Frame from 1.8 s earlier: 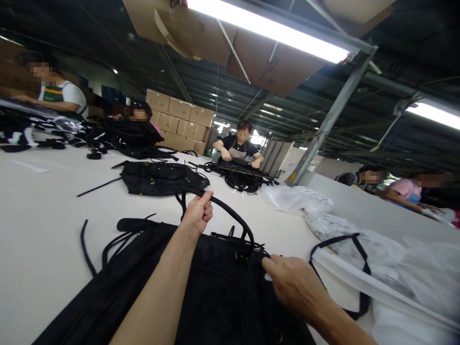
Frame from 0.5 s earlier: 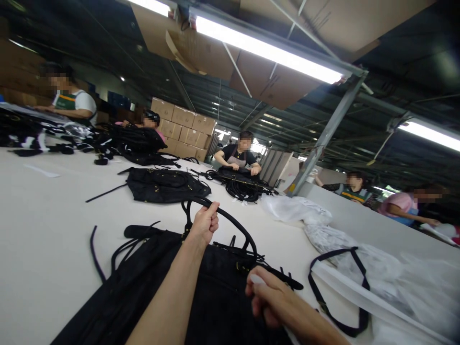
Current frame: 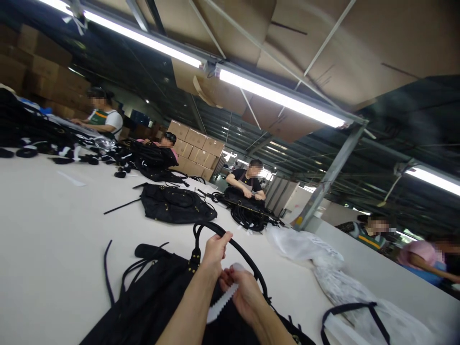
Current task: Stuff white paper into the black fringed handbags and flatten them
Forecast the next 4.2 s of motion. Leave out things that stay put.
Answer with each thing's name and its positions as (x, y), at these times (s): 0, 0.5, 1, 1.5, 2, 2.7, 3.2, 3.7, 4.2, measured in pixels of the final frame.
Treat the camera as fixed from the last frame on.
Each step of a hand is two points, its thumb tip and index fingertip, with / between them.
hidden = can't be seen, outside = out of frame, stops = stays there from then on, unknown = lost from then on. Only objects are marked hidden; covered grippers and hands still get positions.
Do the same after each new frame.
black fringed handbag: (188, 316) (182, 309) (182, 307) (179, 307) (181, 306) stops
small white serrated tie strip: (224, 298) (233, 283) (241, 266) (239, 246) (251, 230) (255, 235) (250, 245) (251, 242) (251, 238)
left hand: (234, 230)/(227, 239) (240, 238)/(235, 247) (240, 236)/(238, 239) (240, 237)/(235, 236) (245, 237)/(239, 245) (242, 234)/(248, 242) (244, 233)/(247, 239) (243, 232)/(247, 236) (240, 234)/(245, 238)
right hand: (225, 273)/(230, 268) (225, 244)/(229, 254) (232, 267)/(235, 268) (239, 250)/(237, 245) (246, 228)/(245, 233) (249, 235)/(249, 234) (249, 243)/(246, 256) (247, 237)/(248, 248) (254, 224)/(251, 232)

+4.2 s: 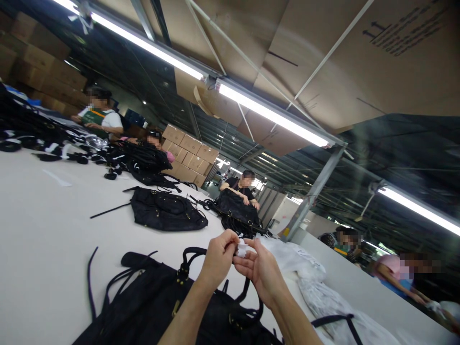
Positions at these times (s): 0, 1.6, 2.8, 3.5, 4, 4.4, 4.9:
black fringed handbag: (172, 316) outside outside outside outside outside outside
small white serrated tie strip: (242, 249) (218, 257) stops
left hand: (233, 245)/(237, 248) outside/(205, 313) unknown

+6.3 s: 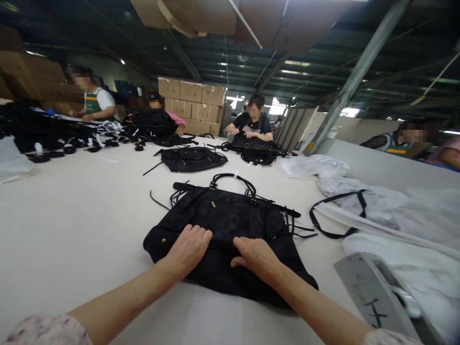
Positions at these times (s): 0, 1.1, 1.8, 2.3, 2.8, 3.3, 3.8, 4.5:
left hand: (209, 242)/(211, 241) (228, 245)/(226, 246) (229, 245)/(226, 248) (243, 250)/(241, 236) (252, 266)/(249, 254) (252, 262)/(250, 257) (258, 266)/(252, 274) (243, 292)/(250, 287)
right hand: (232, 264)/(238, 252) (277, 267)/(278, 260) (272, 261)/(276, 256) (268, 255)/(265, 252) (314, 287)/(293, 266) (316, 275)/(300, 265) (305, 290)/(290, 278) (293, 319)/(262, 286)

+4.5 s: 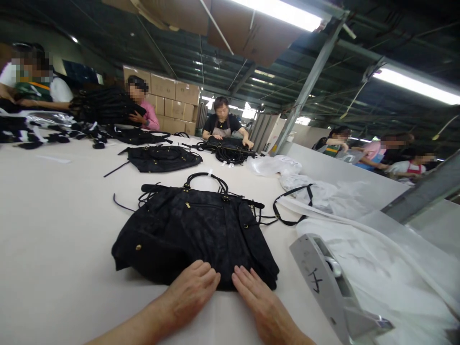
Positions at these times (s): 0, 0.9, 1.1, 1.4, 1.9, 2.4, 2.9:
black fringed handbag: (198, 238) (209, 240) (210, 242) (203, 244) (203, 248) (203, 239) (201, 244)
left hand: (214, 288)/(221, 283) (120, 273)/(114, 258) (126, 272)/(127, 261) (105, 294)/(121, 277) (140, 298)/(141, 304) (120, 290)/(130, 289) (159, 275)/(177, 262)
right hand: (257, 303)/(231, 279) (195, 280)/(201, 238) (199, 268)/(197, 241) (203, 269)/(193, 248) (201, 273)/(187, 253) (197, 275)/(180, 271) (202, 276)/(179, 267)

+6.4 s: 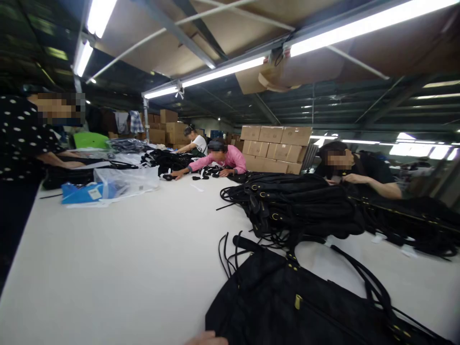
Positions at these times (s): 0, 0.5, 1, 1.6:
black fringed handbag: (309, 311) (309, 311) outside outside

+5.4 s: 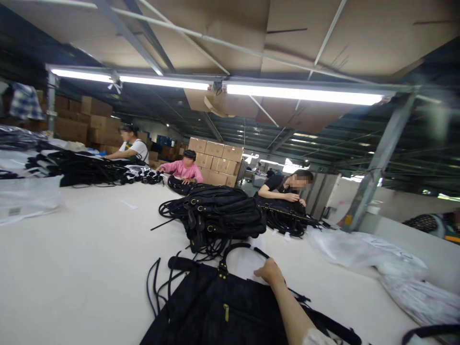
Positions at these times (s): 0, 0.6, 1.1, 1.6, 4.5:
wide white paper band: (246, 264) (251, 258) outside outside outside
right hand: (257, 271)/(263, 265) (261, 256)/(258, 255) outside outside unknown

